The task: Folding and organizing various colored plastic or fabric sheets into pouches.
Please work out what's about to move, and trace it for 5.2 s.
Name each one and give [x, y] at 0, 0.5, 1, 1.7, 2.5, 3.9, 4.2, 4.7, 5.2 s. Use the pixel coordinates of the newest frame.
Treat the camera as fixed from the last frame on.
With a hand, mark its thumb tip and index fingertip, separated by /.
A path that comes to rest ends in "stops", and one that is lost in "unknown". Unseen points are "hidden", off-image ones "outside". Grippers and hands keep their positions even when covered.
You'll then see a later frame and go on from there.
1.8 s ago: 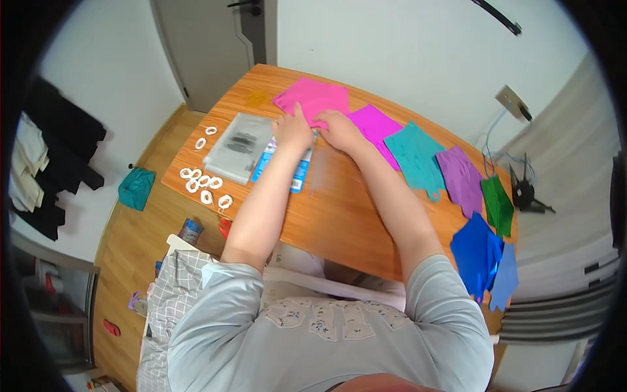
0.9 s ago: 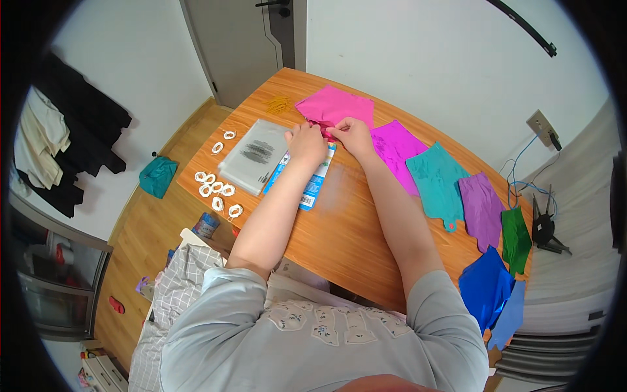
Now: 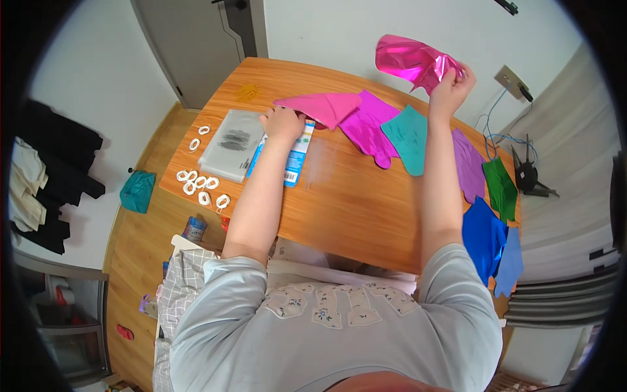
pink foil balloon sheet: [413, 62] [389, 131] [383, 127] [380, 120] [380, 117] [430, 138] [428, 138] [429, 140] [447, 152]
magenta foil balloon sheet: [370, 125] [370, 125] [370, 125] [361, 109] [386, 154] hidden hidden hidden hidden
teal foil balloon sheet: [408, 137] [408, 137] [408, 137] [408, 137] [408, 137] [413, 147] [409, 138] [426, 169] [492, 126]
left hand: [302, 115]/[290, 114] [301, 101]/[285, 99] [304, 115]/[288, 103] [355, 149]/[357, 144] [359, 144]/[358, 130] [387, 169]/[382, 160] [398, 161]/[394, 156] [404, 166]/[403, 156] [411, 169]/[405, 165]
right hand: [447, 72]/[452, 66] [364, 153]/[362, 144] [359, 156]/[356, 147] [366, 152]/[363, 143] [368, 137]/[374, 140] [413, 163]/[413, 163] [404, 165]/[409, 165] [415, 154]/[416, 155] [503, 111]/[498, 112]

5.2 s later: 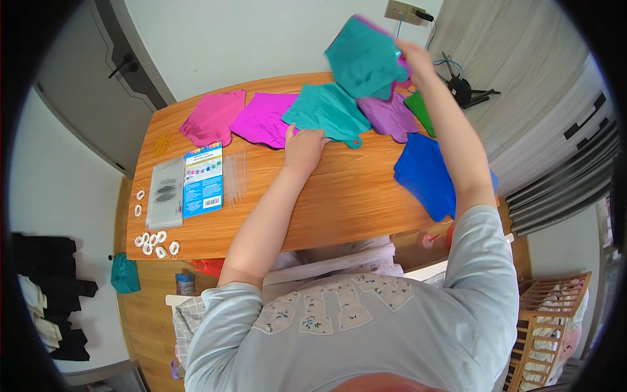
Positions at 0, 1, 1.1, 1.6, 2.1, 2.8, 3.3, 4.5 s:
pink foil balloon sheet: [356, 106] [400, 112] [399, 111] [420, 116] [439, 111] [465, 105] [456, 123] hidden
magenta foil balloon sheet: hidden [361, 98] [361, 98] [379, 100] [382, 85] [433, 87] [423, 101] hidden
teal foil balloon sheet: [364, 59] hidden hidden hidden [419, 120] [454, 84] hidden hidden
light purple foil balloon sheet: [389, 116] hidden hidden [366, 106] [371, 103] [404, 87] [400, 104] [515, 81]
green foil balloon sheet: [419, 109] [419, 109] [419, 109] [419, 109] [419, 109] [419, 109] hidden [509, 109]
left hand: [327, 140]/[320, 139] [327, 142]/[317, 143] [328, 141]/[318, 143] [347, 146]/[342, 135] [368, 130]/[365, 123] [362, 133]/[364, 126] [370, 137]/[373, 128] [427, 133]/[417, 130]
right hand: [394, 41]/[391, 44] [376, 136]/[376, 129] [376, 133]/[377, 126] [388, 117]/[391, 115] [402, 99]/[402, 100] [438, 117]/[436, 110] [429, 135]/[430, 132] [526, 110]/[526, 106]

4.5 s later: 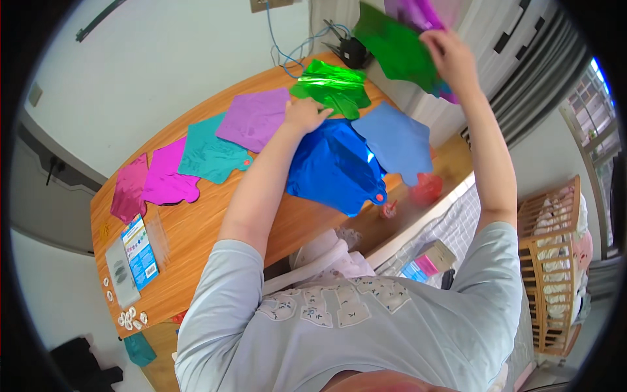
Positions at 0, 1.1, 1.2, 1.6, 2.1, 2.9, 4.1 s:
pink foil balloon sheet: hidden [314, 189] [295, 201] [270, 217] [254, 247] [282, 243] [240, 245]
magenta foil balloon sheet: hidden [261, 181] [241, 198] [221, 234] [235, 199] [273, 188] hidden
teal foil balloon sheet: hidden [279, 163] [255, 179] [229, 202] [265, 195] [279, 190] [241, 194]
light purple foil balloon sheet: [411, 14] [250, 218] [237, 236] [221, 263] [208, 219] [237, 200] [190, 214]
green foil balloon sheet: [397, 49] hidden hidden hidden [237, 198] [256, 186] [212, 192]
left hand: [330, 112]/[320, 113] [242, 178]/[257, 187] [225, 200]/[241, 207] [213, 238]/[223, 238] [223, 241]/[228, 230] [244, 231]/[234, 205] [204, 248]/[166, 205]
right hand: [427, 41]/[425, 36] [315, 242]/[305, 239] [305, 256]/[295, 253] [302, 269]/[279, 256] [290, 229]/[277, 204] [314, 215]/[312, 184] [300, 240]/[304, 206]

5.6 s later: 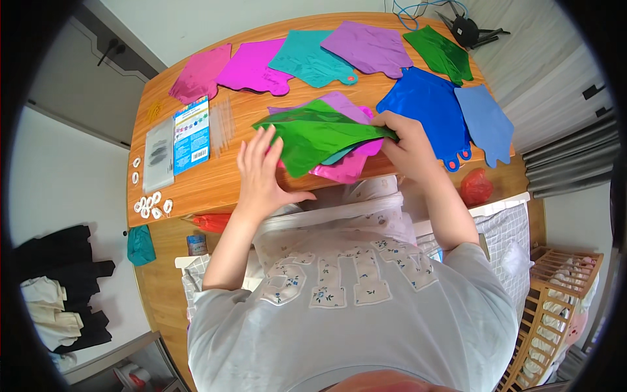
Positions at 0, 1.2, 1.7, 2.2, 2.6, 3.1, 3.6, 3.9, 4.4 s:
pink foil balloon sheet: [343, 169] [255, 171] stops
teal foil balloon sheet: [336, 157] [387, 173] [387, 173] [387, 173] [387, 173] [387, 173] hidden hidden hidden
light purple foil balloon sheet: [338, 104] [308, 105] stops
green foil balloon sheet: [315, 138] [308, 139] [328, 136] stops
dark blue foil balloon sheet: [431, 110] [431, 110] [447, 109] [482, 113] [534, 90] [499, 118] [503, 117] [500, 115] [602, 122]
light blue foil balloon sheet: [486, 122] [486, 122] [486, 122] [486, 122] [486, 122] [466, 115] [469, 115] [473, 117] [571, 139]
left hand: [312, 184]/[293, 141] [369, 165]/[389, 149] [409, 154]/[417, 141] [411, 133]/[415, 124] [412, 134]/[413, 126] [439, 144]/[453, 132] [466, 143]/[471, 130] [470, 140]/[475, 131] [472, 135]/[466, 130]
right hand: [384, 143]/[372, 127] [416, 157]/[416, 142] [438, 148]/[439, 145] [498, 115]/[499, 113] [527, 125]/[526, 116] [473, 144]/[476, 141] [481, 137]/[483, 141] [480, 136]/[482, 138] unknown

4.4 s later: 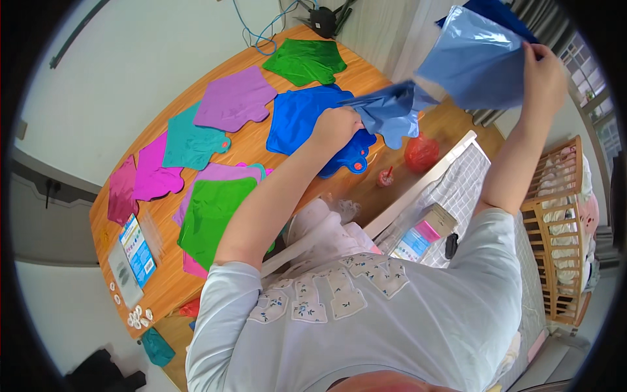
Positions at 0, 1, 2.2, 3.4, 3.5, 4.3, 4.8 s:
green foil balloon sheet: [214, 216] [214, 216] [218, 278] [221, 279] [221, 279] hidden hidden
dark blue foil balloon sheet: [500, 18] hidden [212, 170] [202, 186] [203, 185] [197, 261] hidden
light blue foil balloon sheet: [473, 61] [224, 234] [231, 217] [225, 225] stops
left hand: [363, 126]/[356, 124] [173, 277]/[179, 225] [194, 236]/[180, 214] [198, 263]/[180, 228] [197, 263]/[181, 229] [194, 258]/[176, 227] [229, 286]/[245, 288]
right hand: [524, 40]/[534, 46] [269, 173]/[268, 167] [269, 176]/[250, 152] [286, 200]/[257, 171] [285, 201]/[256, 170] [280, 203]/[253, 182] [275, 200]/[250, 181]

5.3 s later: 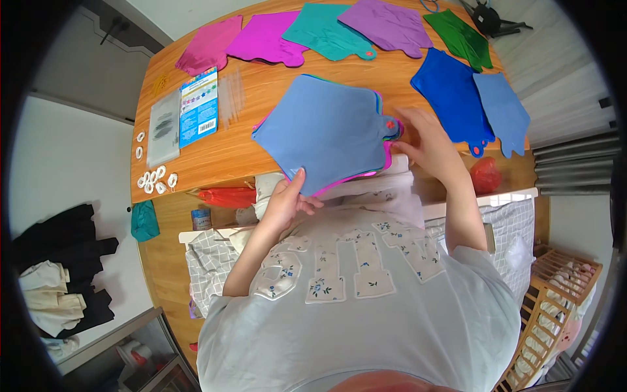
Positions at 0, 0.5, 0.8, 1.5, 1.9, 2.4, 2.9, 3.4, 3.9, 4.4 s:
light blue foil balloon sheet: [323, 131] [334, 154] [327, 152] [324, 148] [321, 130] [323, 112] [327, 115] [327, 114] [328, 114] [325, 119]
left hand: [297, 167]/[314, 175] [290, 183]/[310, 185] [293, 187]/[305, 183] [294, 184]/[298, 188] [297, 171]/[304, 177] [256, 123]/[256, 106] [261, 123]/[263, 111] [260, 120]/[261, 113] [261, 120]/[262, 113] [259, 126]/[259, 118]
right hand: [400, 145]/[398, 113] [393, 185]/[400, 156] [388, 189]/[392, 161] [381, 186]/[389, 156] [385, 158]/[387, 130] [398, 125]/[393, 100] [397, 128]/[391, 100] [395, 127]/[389, 98] [396, 126]/[390, 101] [396, 132]/[387, 104]

